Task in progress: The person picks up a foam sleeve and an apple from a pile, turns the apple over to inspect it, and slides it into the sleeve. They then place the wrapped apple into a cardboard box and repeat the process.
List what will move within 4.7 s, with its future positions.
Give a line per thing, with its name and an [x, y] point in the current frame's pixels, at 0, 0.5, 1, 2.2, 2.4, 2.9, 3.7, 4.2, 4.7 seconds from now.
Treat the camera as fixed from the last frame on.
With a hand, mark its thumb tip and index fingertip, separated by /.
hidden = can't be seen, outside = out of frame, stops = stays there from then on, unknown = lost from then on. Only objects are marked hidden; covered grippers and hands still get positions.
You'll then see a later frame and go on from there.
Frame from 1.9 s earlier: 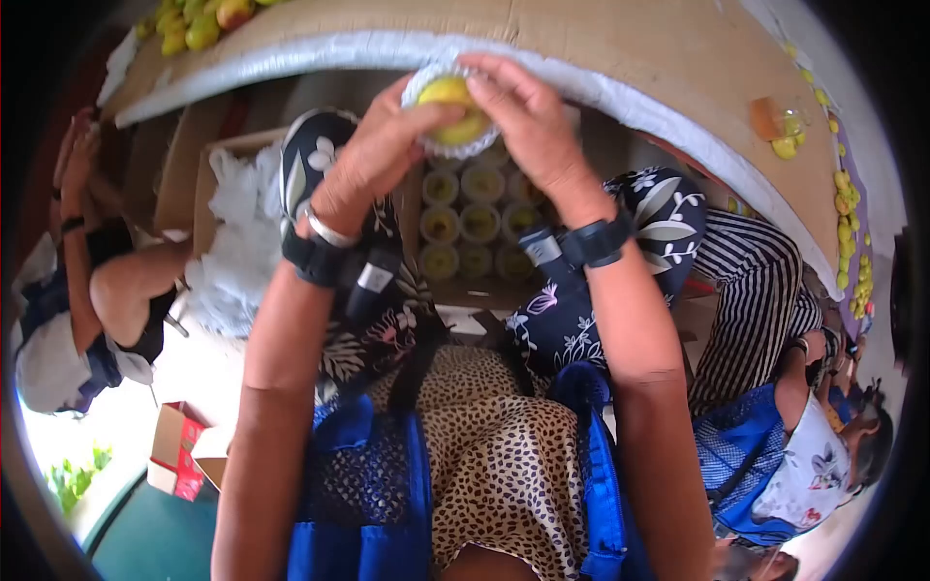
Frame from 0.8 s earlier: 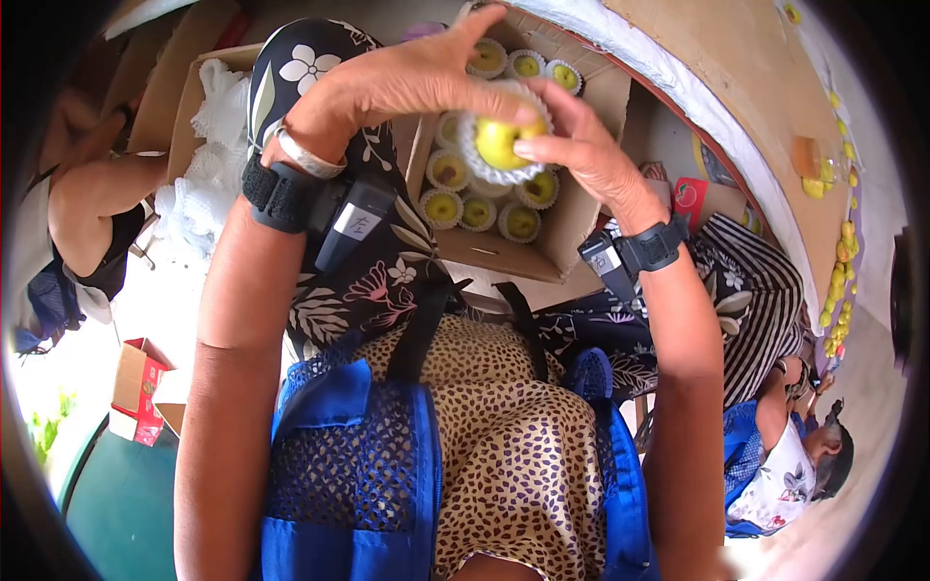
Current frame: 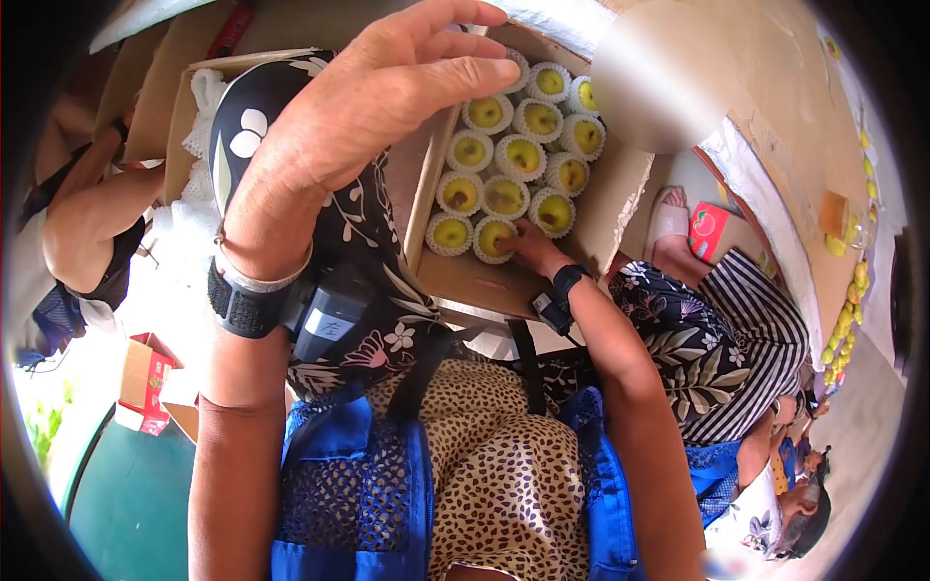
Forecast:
yellow apple in white foam sleeve: [496, 238] [494, 237] [505, 262] stops
white foam net sleeve: hidden hidden hidden hidden hidden [276, 157] [568, 184] [538, 141] [522, 171]
left hand: [519, 52]/[505, 26] [505, 77]/[508, 39] [493, 77]/[510, 31] [303, 211]/[291, 185] [282, 206]/[286, 197] [165, 203]/[204, 160] [547, 147]/[546, 105] [554, 134]/[534, 99] [538, 141]/[528, 92]
right hand: [497, 244]/[497, 224] [497, 257]/[498, 225] [507, 230]/[512, 190] [519, 220]/[514, 173] [511, 218]/[507, 170] [536, 190]/[508, 140] [606, 169]/[578, 132] [566, 165]/[579, 124] [570, 148]/[571, 137]

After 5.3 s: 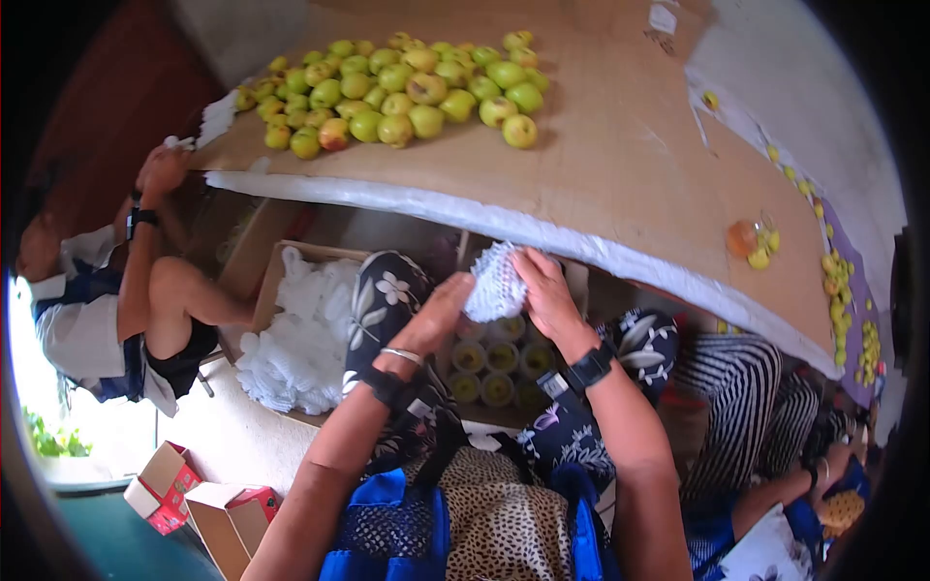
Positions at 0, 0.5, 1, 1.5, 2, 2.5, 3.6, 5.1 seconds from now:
white foam net sleeve: [496, 283] [482, 268] [499, 283] [510, 306] [488, 264] [498, 296] [567, 236] [498, 114]
green apple with brown blemish: [506, 74] [506, 74] [506, 74] [506, 74] [506, 74] [506, 74] [506, 74] [611, 135]
left hand: [472, 277]/[483, 286] [442, 256]/[461, 247] [487, 294]/[503, 294] [496, 306]/[509, 295] [482, 282]/[480, 261] [487, 313]/[486, 288] [573, 268]/[576, 271] [498, 130]/[501, 121]
right hand: [514, 254]/[505, 259] [498, 273]/[504, 257] [525, 252]/[509, 240] [513, 264]/[506, 253] [483, 291]/[518, 236] [511, 263]/[510, 258] [586, 159]/[579, 146] [607, 146]/[612, 119]

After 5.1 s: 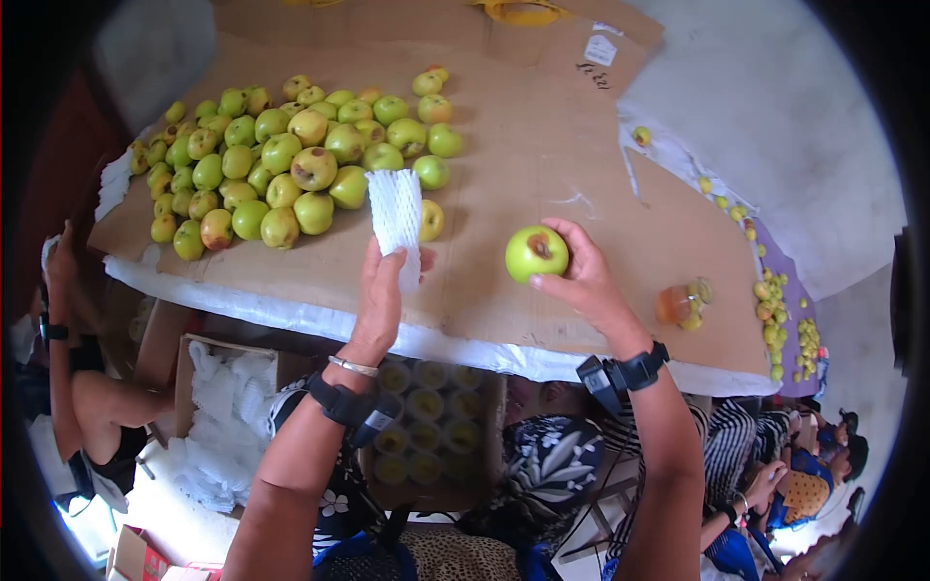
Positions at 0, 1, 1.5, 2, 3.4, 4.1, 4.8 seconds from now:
white foam net sleeve: [395, 221] [423, 258] [441, 294] [452, 269] [391, 254] [426, 258] [406, 249]
green apple with brown blemish: [536, 254] [535, 271] [525, 292] [504, 280] [425, 282] [436, 277] [415, 268]
left hand: [395, 248]/[400, 227] [397, 286]/[396, 262] [399, 286]/[415, 257] [391, 268]/[392, 228] [403, 265]/[397, 258] [444, 299]/[411, 278] [415, 279]/[387, 233]
right hand: [531, 271]/[539, 223] [513, 287]/[550, 250] [552, 298]/[514, 268] [524, 296]/[499, 261] [418, 312]/[442, 248] [429, 291]/[458, 244] [455, 269]/[455, 253]

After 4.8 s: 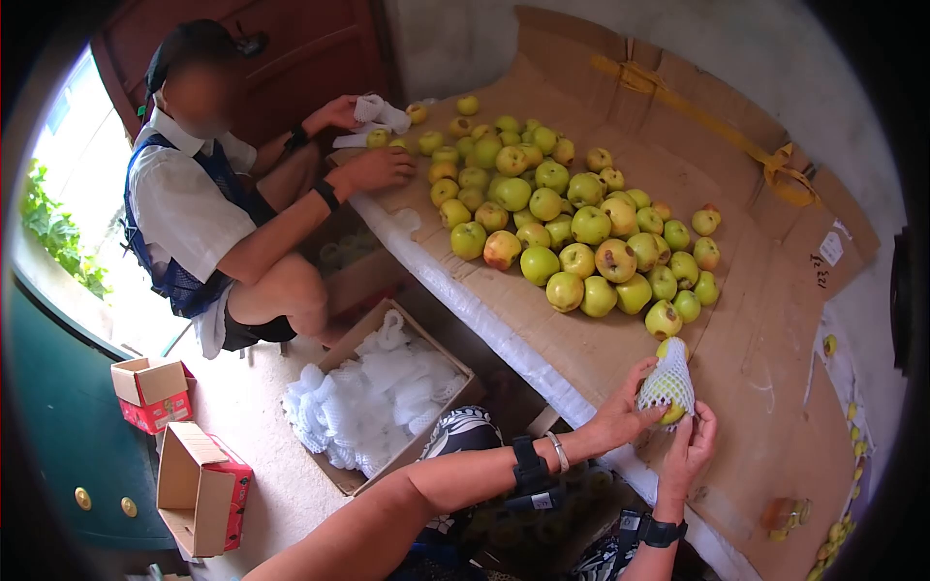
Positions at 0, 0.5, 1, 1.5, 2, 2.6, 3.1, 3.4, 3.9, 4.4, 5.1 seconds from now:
white foam net sleeve: [667, 382] [666, 377] [658, 369] [676, 386] [684, 390] [683, 404] [682, 408] [659, 422] [656, 421] [648, 412] [657, 398]
green apple with brown blemish: [667, 401] [661, 395] [654, 372] [674, 393] [681, 391] [684, 392] [679, 396] [652, 404] [648, 411] [644, 404] [647, 393]
left hand: [665, 411]/[660, 361] [666, 418]/[664, 352] [652, 397]/[642, 338] [648, 412]/[673, 366] [657, 414]/[684, 388] [659, 444]/[661, 432] [652, 364]/[645, 325] [665, 398]/[678, 365] [635, 371]/[643, 374] [622, 361]/[651, 372] [631, 348]/[657, 358]
right hand: [690, 417]/[694, 403] [684, 413]/[685, 408] [646, 420]/[654, 413] [666, 418]/[690, 393] [693, 423]/[686, 390] [691, 417]/[676, 398] [688, 421]/[685, 399] [665, 422]/[656, 396] [646, 419]/[658, 399] [642, 436]/[687, 399] [654, 446]/[672, 426]

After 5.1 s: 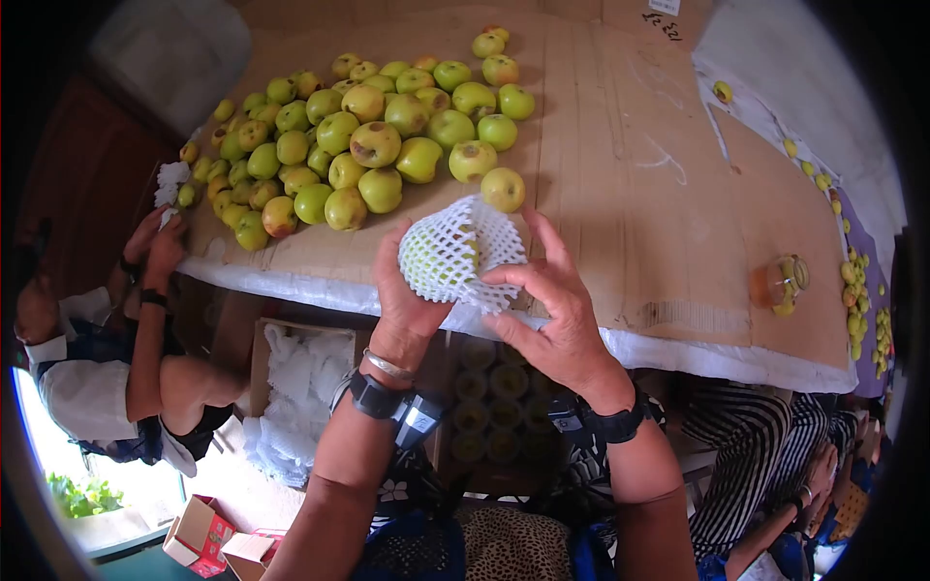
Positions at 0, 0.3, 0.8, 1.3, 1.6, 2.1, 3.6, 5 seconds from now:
white foam net sleeve: [462, 257] [487, 271] [487, 294] [512, 277] [483, 266] [501, 284] [464, 278] [454, 260]
green apple with brown blemish: [443, 260] [471, 277] [474, 286] [501, 275] [463, 273] [486, 284] [460, 267] [452, 244]
left hand: [404, 222]/[446, 211] [431, 238]/[476, 230] [444, 249]/[474, 246] [435, 230]/[490, 221] [429, 238]/[465, 233] [470, 246]/[483, 246] [424, 235]/[467, 225] [395, 230]/[440, 210]
right hand: [490, 317]/[491, 281] [496, 310]/[501, 286] [476, 335]/[501, 234] [470, 317]/[511, 217] [473, 304]/[515, 209] [510, 294]/[510, 252] [516, 290]/[512, 258] [483, 306]/[492, 290]

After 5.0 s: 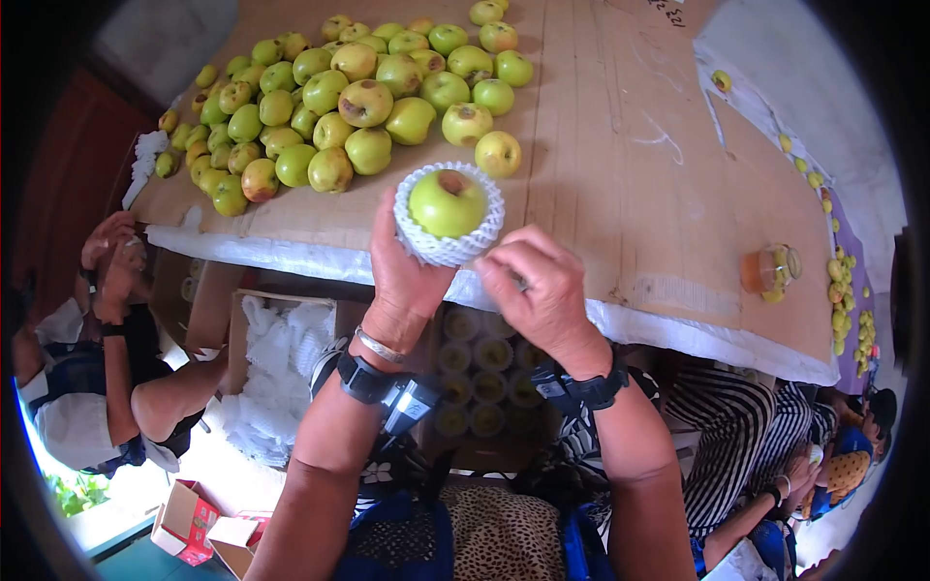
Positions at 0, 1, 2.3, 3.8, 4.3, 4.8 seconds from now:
white foam net sleeve: [449, 222] [501, 233] [489, 334] [526, 423] stops
green apple with brown blemish: [448, 205] [501, 229] [509, 330] [528, 423] stops
left hand: [386, 188]/[436, 169] [436, 197]/[490, 194] [514, 289]/[531, 288] [441, 246]/[455, 246] [441, 248]/[453, 250] [448, 251]/[459, 254]
right hand: [481, 271]/[491, 254] [474, 279]/[531, 191] [491, 346]/[500, 285] [516, 435]/[543, 409] [530, 430]/[538, 422] [527, 416]/[544, 413]

